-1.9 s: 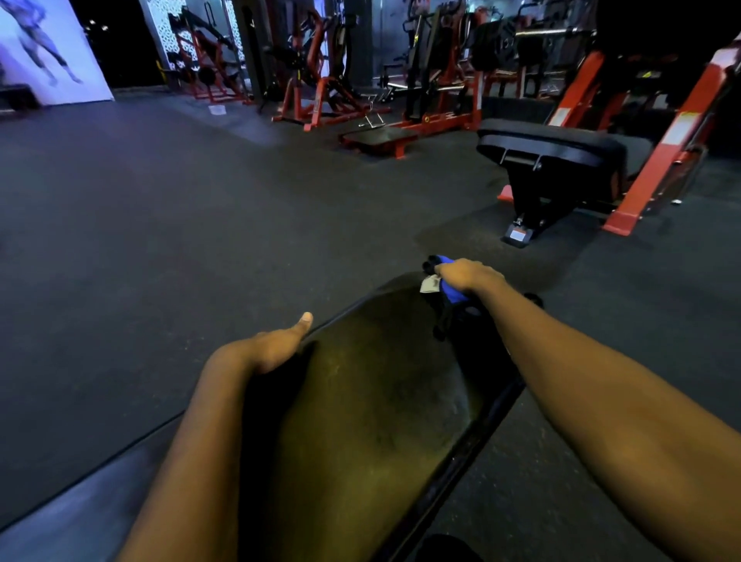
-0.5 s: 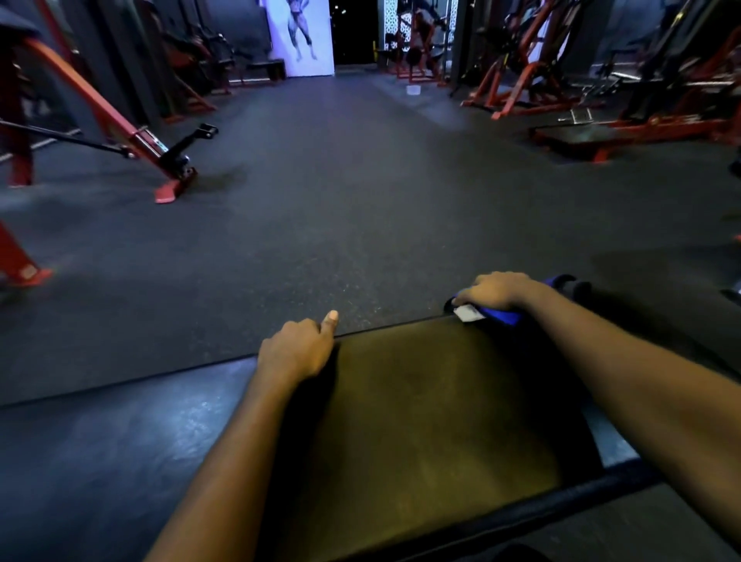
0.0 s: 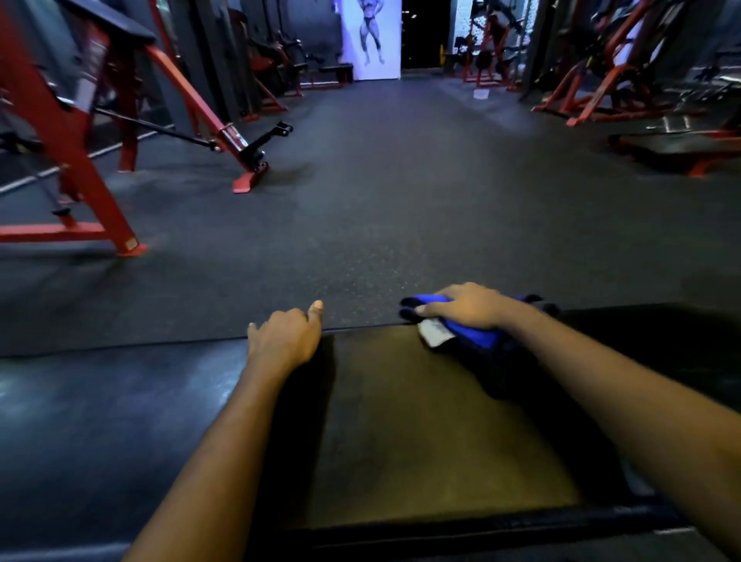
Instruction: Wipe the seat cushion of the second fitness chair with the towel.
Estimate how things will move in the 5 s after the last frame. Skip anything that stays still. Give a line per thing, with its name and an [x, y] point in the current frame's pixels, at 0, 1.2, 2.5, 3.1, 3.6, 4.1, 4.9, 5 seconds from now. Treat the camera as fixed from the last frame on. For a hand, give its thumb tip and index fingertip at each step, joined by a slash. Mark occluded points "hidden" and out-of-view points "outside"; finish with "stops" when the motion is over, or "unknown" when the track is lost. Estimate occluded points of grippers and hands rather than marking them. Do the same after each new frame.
blue and black towel: [480, 334] [207, 363] [113, 402] outside [4, 403] outside outside outside
left hand: [314, 302]/[295, 325] outside outside outside outside outside outside outside
right hand: [417, 310]/[434, 311] [127, 355]/[158, 334] [20, 439]/[4, 402] outside outside outside outside outside

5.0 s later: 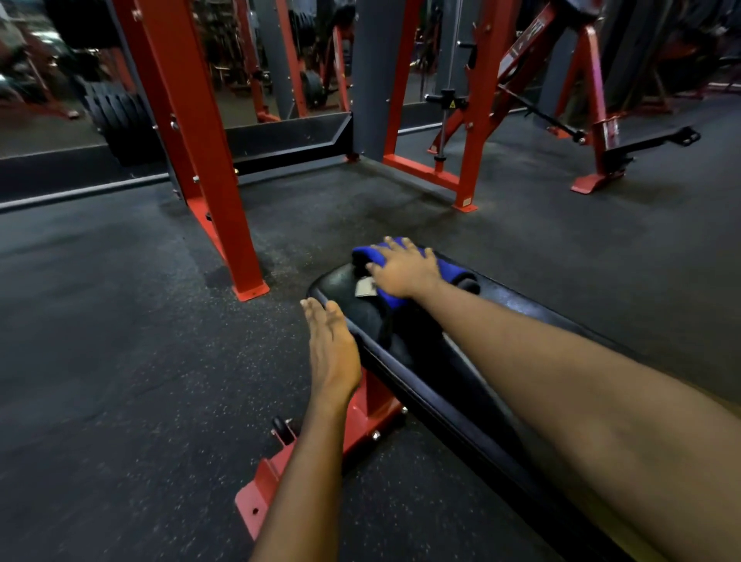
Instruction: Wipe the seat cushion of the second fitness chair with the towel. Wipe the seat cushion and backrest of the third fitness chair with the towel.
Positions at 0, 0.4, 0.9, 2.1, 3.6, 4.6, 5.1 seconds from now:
blue and black towel: [411, 282] [463, 320] [552, 354] outside hidden hidden hidden
left hand: [329, 306]/[312, 297] [341, 304]/[309, 296] [364, 311]/[325, 300] [466, 393]/[453, 363] unknown
right hand: [369, 267]/[374, 246] [409, 305]/[410, 274] [494, 325]/[501, 294] [717, 542]/[707, 472] unknown

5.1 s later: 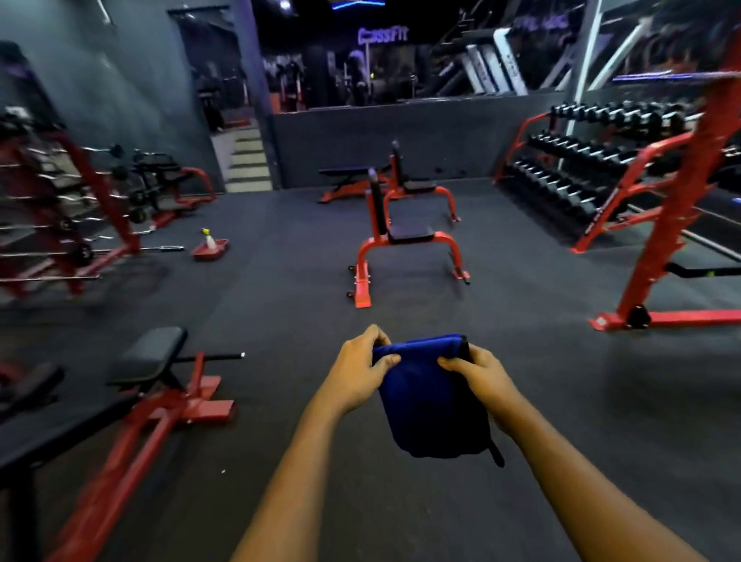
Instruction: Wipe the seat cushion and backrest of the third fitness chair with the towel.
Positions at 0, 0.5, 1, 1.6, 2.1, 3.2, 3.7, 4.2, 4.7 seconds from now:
blue and black towel: [432, 395] [398, 270] [376, 215] [389, 189] [387, 177] [377, 178] [377, 172] stops
left hand: [395, 353]/[390, 353] [374, 247]/[373, 246] [362, 200]/[362, 198] [366, 172]/[366, 172] [368, 164]/[368, 165] [366, 173]/[365, 172] stops
right hand: [441, 359]/[433, 348] [401, 253]/[396, 247] [377, 204]/[374, 199] [387, 181]/[388, 180] [389, 170]/[390, 172] [374, 173]/[377, 175] [373, 169]/[376, 169] stops

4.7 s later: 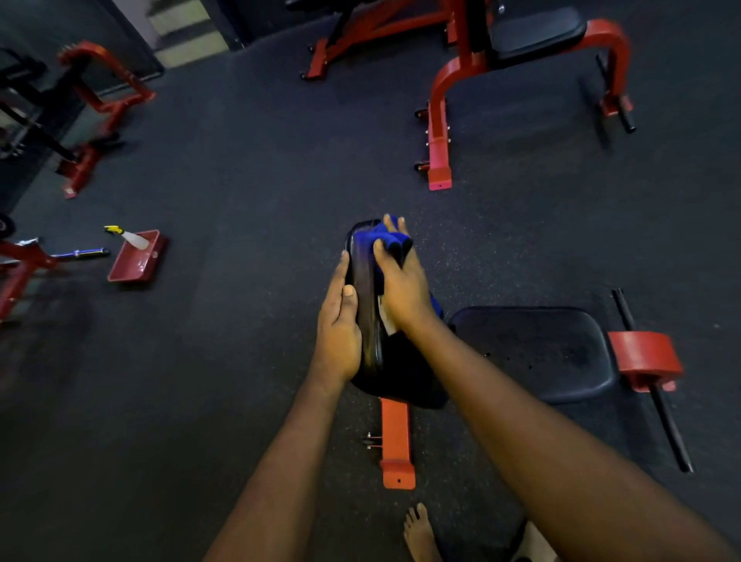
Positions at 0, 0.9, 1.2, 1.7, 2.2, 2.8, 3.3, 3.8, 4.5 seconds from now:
blue and black towel: [397, 255] [401, 239] [410, 253] [416, 257] [427, 271] [433, 287] [409, 263] [402, 313] [406, 310]
left hand: [349, 290]/[345, 261] [350, 275]/[355, 255] [356, 227]/[371, 222] [356, 227]/[374, 223] [356, 226]/[373, 223] [355, 227]/[370, 223] [356, 227]/[370, 223] [356, 226]/[365, 220] [353, 225]/[363, 221]
right hand: [376, 241]/[388, 217] [386, 229]/[387, 219] [392, 245]/[395, 224] [407, 251]/[409, 233] [416, 264]/[414, 271] [423, 285]/[416, 295] [409, 251]/[402, 230] [389, 312]/[388, 279] [388, 304]/[389, 283]

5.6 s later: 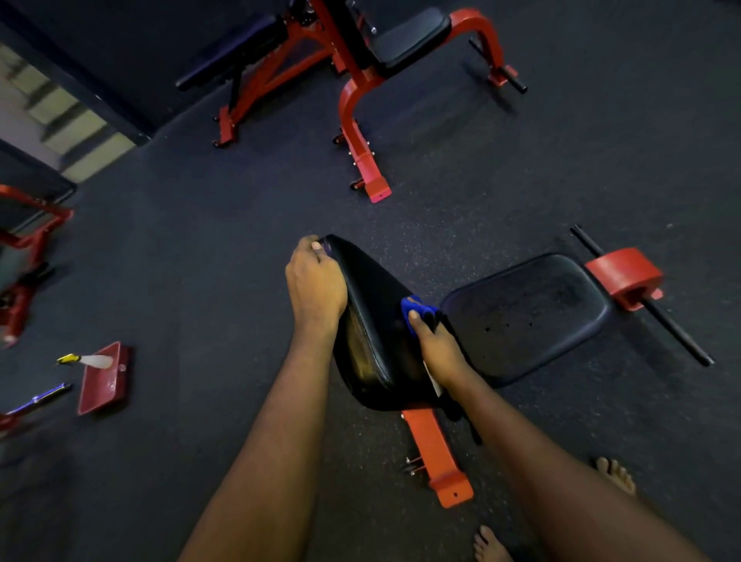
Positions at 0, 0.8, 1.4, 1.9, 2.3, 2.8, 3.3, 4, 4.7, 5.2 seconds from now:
blue and black towel: [424, 317] [453, 313] [394, 320] [390, 296] [390, 269] [407, 286] [422, 301] [437, 315] [437, 342] [446, 348]
right hand: [412, 313]/[407, 320] [416, 295]/[424, 289] [380, 327]/[383, 283] [376, 311]/[373, 277] [383, 266]/[386, 266] [404, 288]/[413, 283] [416, 303]/[419, 307] [434, 319]/[437, 323] [434, 345]/[438, 344] [439, 349]/[443, 350]

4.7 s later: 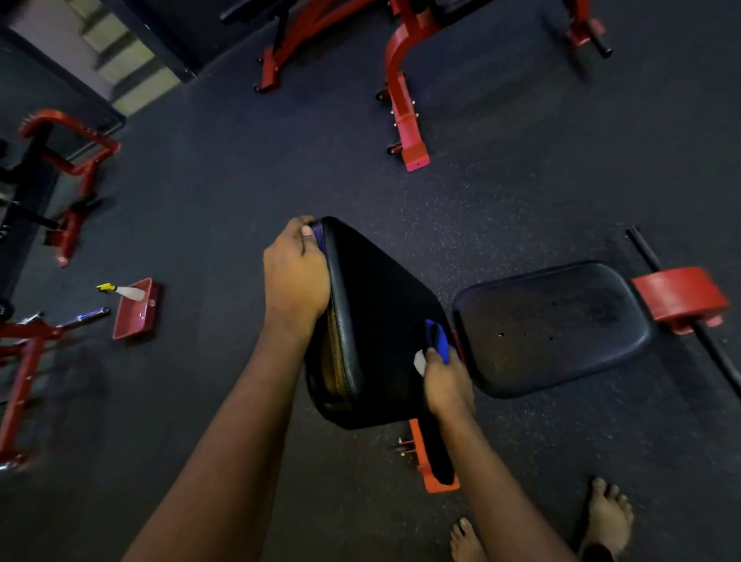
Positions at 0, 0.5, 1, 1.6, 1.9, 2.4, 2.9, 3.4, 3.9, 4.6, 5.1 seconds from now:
blue and black towel: [437, 348] [449, 352] [438, 296] [435, 288] [450, 313] [401, 260] [411, 273] [419, 276] [464, 360] [370, 384] [386, 395]
left hand: [299, 227]/[314, 221] [299, 228]/[311, 221] [299, 230]/[315, 222] [301, 227]/[317, 219] [301, 226]/[315, 216] [300, 227]/[314, 217] [300, 227]/[314, 219] [298, 226]/[312, 216] [296, 228]/[312, 219] [301, 234]/[314, 250] [310, 229]/[322, 219]
right hand: [432, 352]/[439, 349] [439, 353]/[445, 353] [434, 298]/[433, 295] [430, 292]/[428, 291] [445, 316]/[444, 318] [399, 245]/[392, 254] [406, 273]/[407, 267] [416, 279]/[421, 272] [458, 358]/[459, 362] [359, 403]/[374, 351] [376, 413]/[397, 375]

